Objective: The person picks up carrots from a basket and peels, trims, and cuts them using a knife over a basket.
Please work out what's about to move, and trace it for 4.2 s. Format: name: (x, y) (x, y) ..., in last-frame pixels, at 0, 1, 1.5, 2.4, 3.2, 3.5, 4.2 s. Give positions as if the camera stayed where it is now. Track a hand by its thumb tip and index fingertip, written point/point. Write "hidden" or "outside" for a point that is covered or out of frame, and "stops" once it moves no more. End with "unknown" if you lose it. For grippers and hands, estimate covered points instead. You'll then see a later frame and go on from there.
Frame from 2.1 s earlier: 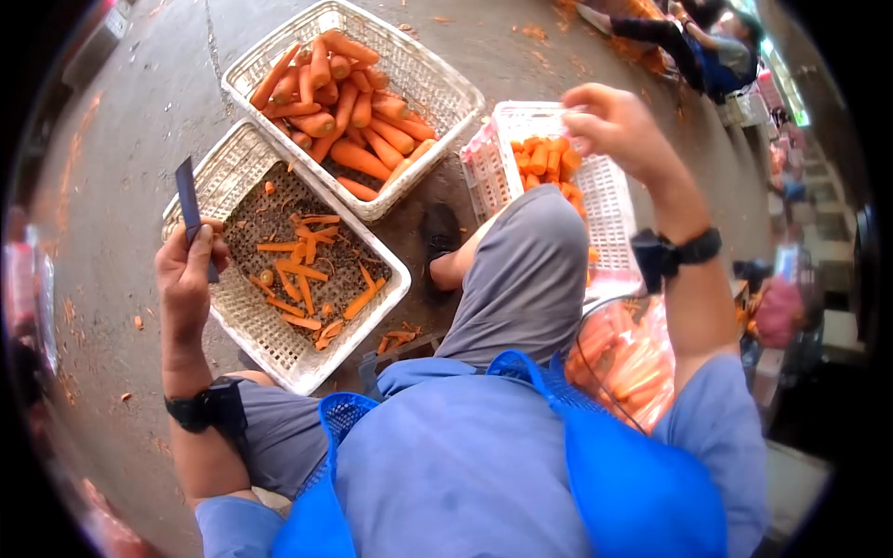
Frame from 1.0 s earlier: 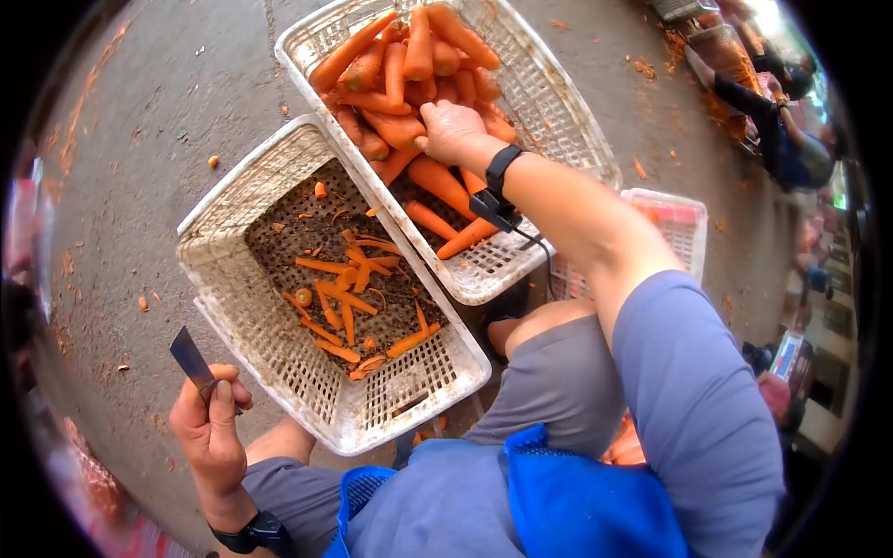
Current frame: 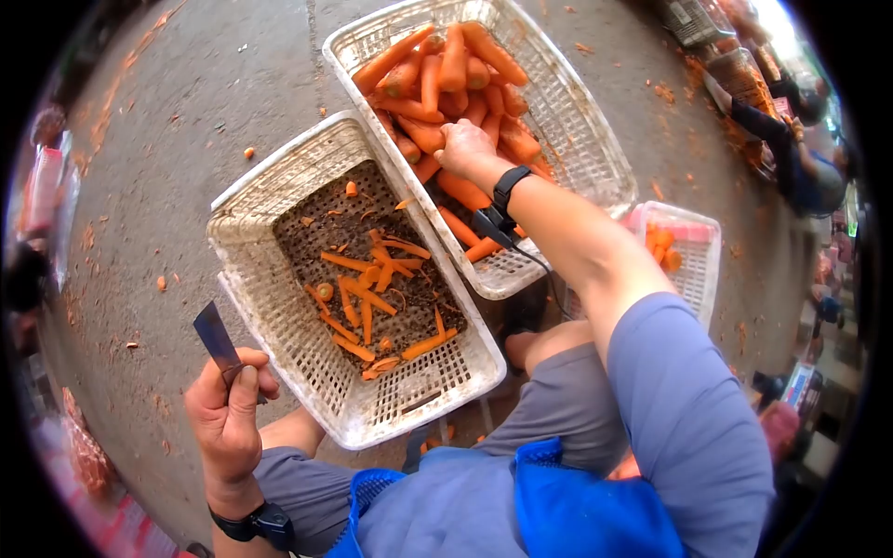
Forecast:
metal peeler knife: (227, 360) (209, 374) (241, 452) (235, 390) (341, 357) (335, 359) (262, 377)
large cracked carrot: (424, 134) (471, 149) (552, 395) (399, 397) (441, 395) (434, 438) (412, 394)
left hand: (249, 368)/(258, 357) (231, 389)/(243, 374) (294, 492)/(294, 402) (264, 389)/(280, 385) (340, 379)/(333, 377) (327, 372)/(321, 366) (266, 373)/(297, 347)
right hand: (439, 155)/(450, 134) (490, 144)/(493, 160) (702, 424)/(577, 434) (376, 436)/(377, 393) (417, 411)/(425, 392) (409, 454)/(410, 431) (468, 480)/(405, 352)

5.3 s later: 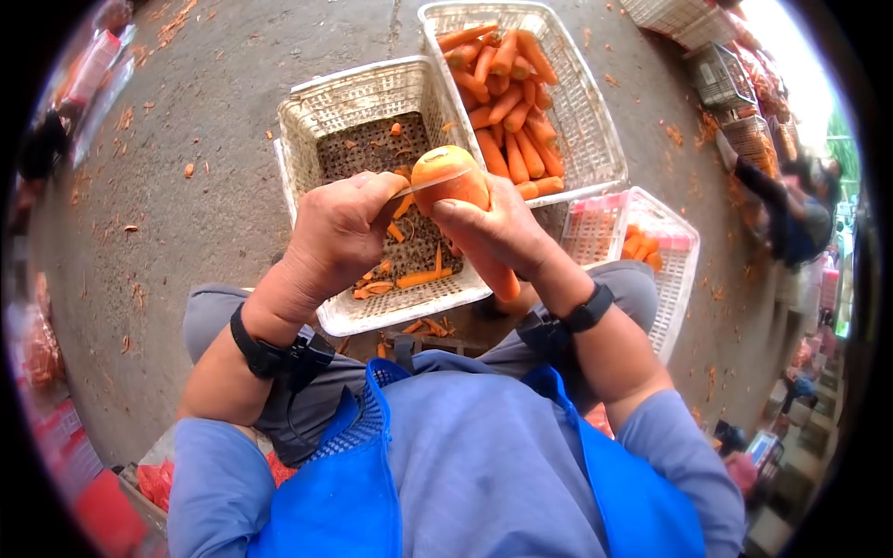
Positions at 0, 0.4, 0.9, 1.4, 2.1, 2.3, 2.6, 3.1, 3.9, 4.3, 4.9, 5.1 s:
metal peeler knife: (405, 193) (414, 199) (381, 169) (346, 139) (382, 151) (361, 132) (378, 140) (399, 158) (341, 132) (395, 180) (396, 170) (400, 176)
large cracked carrot: (469, 223) (472, 245) (456, 270) (463, 207) (459, 231) (454, 227) (449, 220) (453, 236) (441, 219) (439, 214) (448, 204) (450, 207)
left hand: (394, 201)/(404, 188) (405, 202)/(410, 199) (378, 213)/(377, 209) (377, 150)/(389, 148) (406, 188)/(410, 171) (389, 160)/(391, 165) (409, 182)/(401, 145) (421, 184)/(406, 182) (366, 149)/(353, 155) (393, 202)/(374, 190) (382, 187)/(390, 180) (382, 197)/(387, 192)
right hand: (436, 210)/(432, 194) (444, 218)/(439, 226) (418, 271)/(427, 248) (461, 183)/(439, 177) (450, 246)/(430, 235) (440, 240)/(424, 231) (426, 230)/(417, 219) (429, 255)/(420, 235) (416, 230)/(411, 193) (412, 193)/(408, 184) (416, 202)/(420, 182) (418, 214)/(423, 188)

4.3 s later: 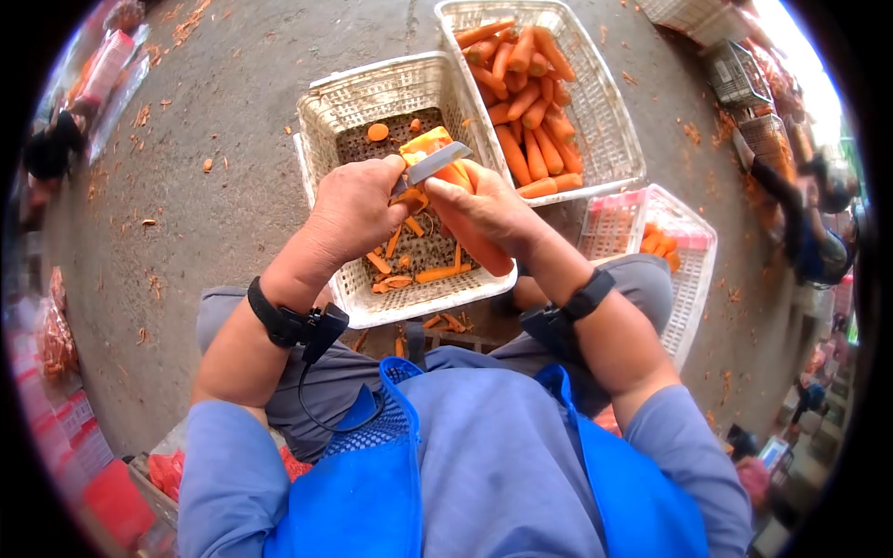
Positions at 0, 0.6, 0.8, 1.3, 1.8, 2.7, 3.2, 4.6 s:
large cracked carrot: (459, 206) (468, 198) (470, 201) (465, 211) (472, 183) (454, 174) (463, 182) (465, 188)
left hand: (414, 195)/(395, 183) (403, 180)/(410, 173) (403, 190)/(407, 185) (408, 191)/(410, 184) (417, 185)/(418, 189) (413, 176)/(417, 185) (422, 179)/(424, 192) (452, 192)/(448, 174)
right hand: (433, 185)/(428, 177) (437, 195)/(440, 175) (439, 207)/(443, 182) (436, 222)/(439, 196) (449, 193)/(450, 150) (432, 185)/(454, 156) (420, 164)/(459, 136) (454, 155)/(441, 144)

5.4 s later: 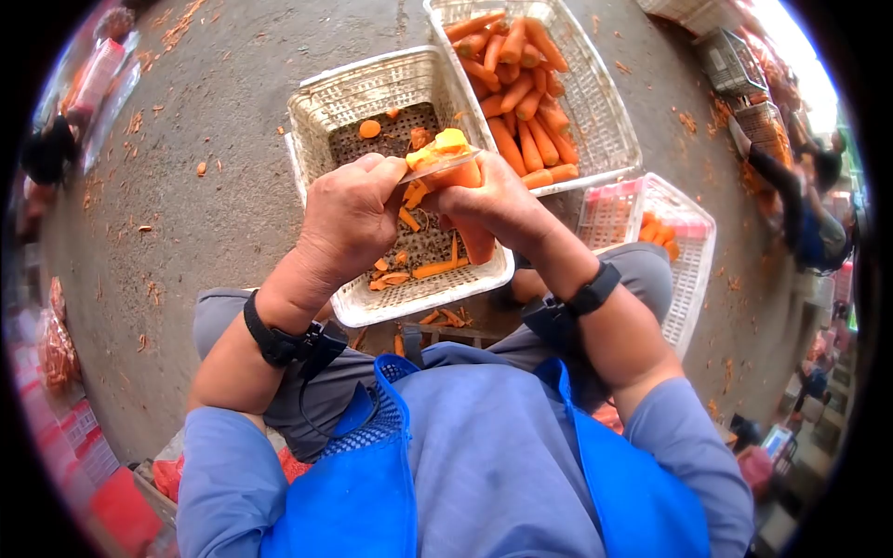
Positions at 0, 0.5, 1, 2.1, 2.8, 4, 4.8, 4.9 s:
metal peeler knife: (416, 174) (420, 177) hidden (311, 101) (437, 163) (335, 92) (371, 104) (345, 92)
large cracked carrot: (460, 195) (465, 210) (471, 171) (442, 162) (454, 167) (436, 198) (444, 201) (444, 204)
left hand: (399, 186)/(405, 173) (406, 190)/(405, 186) (398, 172)/(391, 179) (357, 95)/(359, 88) (486, 191)/(483, 194) (362, 91)/(362, 95) (400, 105)/(404, 111) (371, 92)/(372, 98)
right hand: (434, 203)/(422, 179) (433, 208)/(428, 191) (447, 173)/(452, 141) (470, 171)/(434, 176) (473, 148)/(424, 168) (462, 164)/(425, 181) (455, 159)/(419, 183) (458, 163)/(420, 187)

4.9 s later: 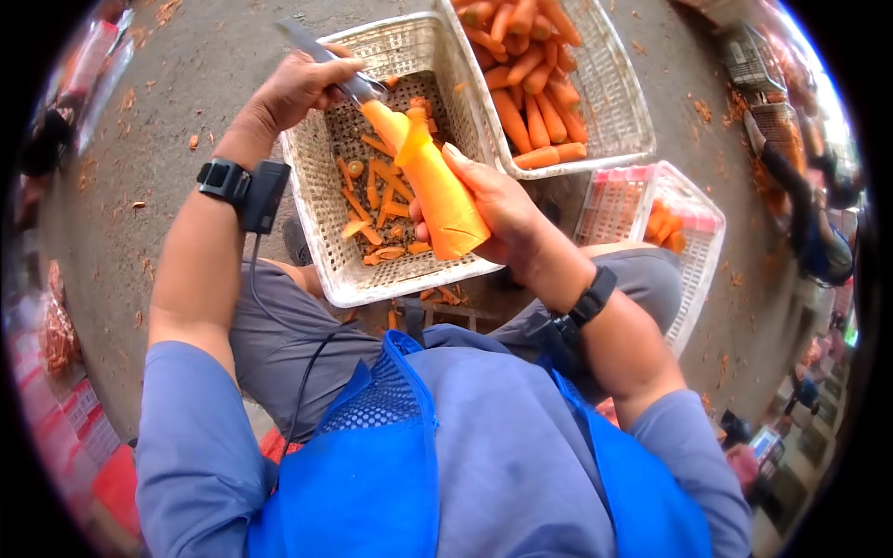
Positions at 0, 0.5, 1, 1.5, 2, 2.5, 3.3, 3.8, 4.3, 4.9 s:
metal peeler knife: (331, 63) (418, 143) (299, 47) (399, 110) (297, 44) (406, 130) (409, 138) (288, 43) (374, 89) (343, 68)
large cracked carrot: (437, 188) (443, 147) (448, 147) (447, 168) (449, 149) (443, 156) (442, 139) (445, 155) (433, 180) (453, 151)
left hand: (359, 62)/(362, 69) (462, 172)/(465, 163) (338, 47)/(338, 52) (443, 137)/(450, 135) (333, 43)/(334, 47) (444, 160)/(448, 150) (451, 167)/(450, 160) (326, 39)/(328, 45) (410, 114)/(412, 110) (388, 78)/(388, 81)
right hand: (454, 142)/(411, 169) (458, 123)/(411, 138) (480, 124)/(429, 138) (464, 124)/(412, 139) (472, 125)/(432, 136) (449, 131)/(409, 140) (458, 130)/(417, 141) (466, 133)/(424, 146) (446, 150)/(409, 165) (478, 125)/(426, 139)

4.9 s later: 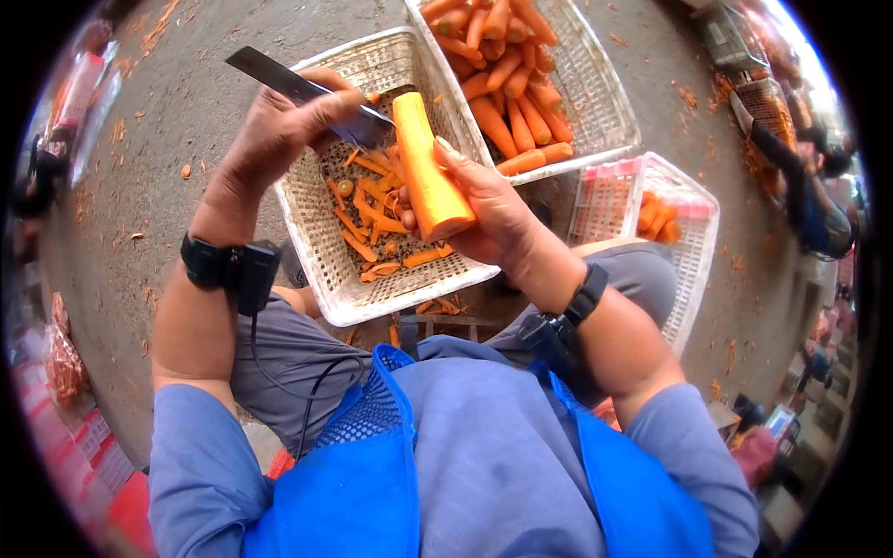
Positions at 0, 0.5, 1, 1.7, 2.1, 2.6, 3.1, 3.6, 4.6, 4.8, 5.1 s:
metal peeler knife: (313, 96) (297, 81) (282, 84) (290, 73) (349, 134) (343, 131) (303, 97) (333, 137) (304, 113) (333, 140) (307, 130)
large cracked carrot: (428, 166) (409, 200) (408, 169) (415, 176) (426, 165) (428, 169) (425, 196) (425, 192) (401, 145) (431, 145) (439, 175)
left hand: (356, 102)/(358, 104) (338, 86)/(339, 93) (318, 65)/(331, 74) (334, 72)/(345, 47) (391, 133)/(410, 124) (381, 129)/(398, 116) (335, 89)/(349, 84) (374, 131)/(389, 125) (348, 92)/(360, 100) (375, 119)/(389, 117) (347, 110)/(369, 110)
right hand: (450, 138)/(401, 157) (431, 165)/(390, 190) (405, 223)/(393, 161) (439, 150)/(386, 171) (453, 140)/(397, 155) (455, 139)/(400, 158) (445, 160)/(390, 181) (447, 161)/(389, 179) (452, 137)/(427, 130) (462, 118)/(458, 105) (474, 98)/(441, 107)

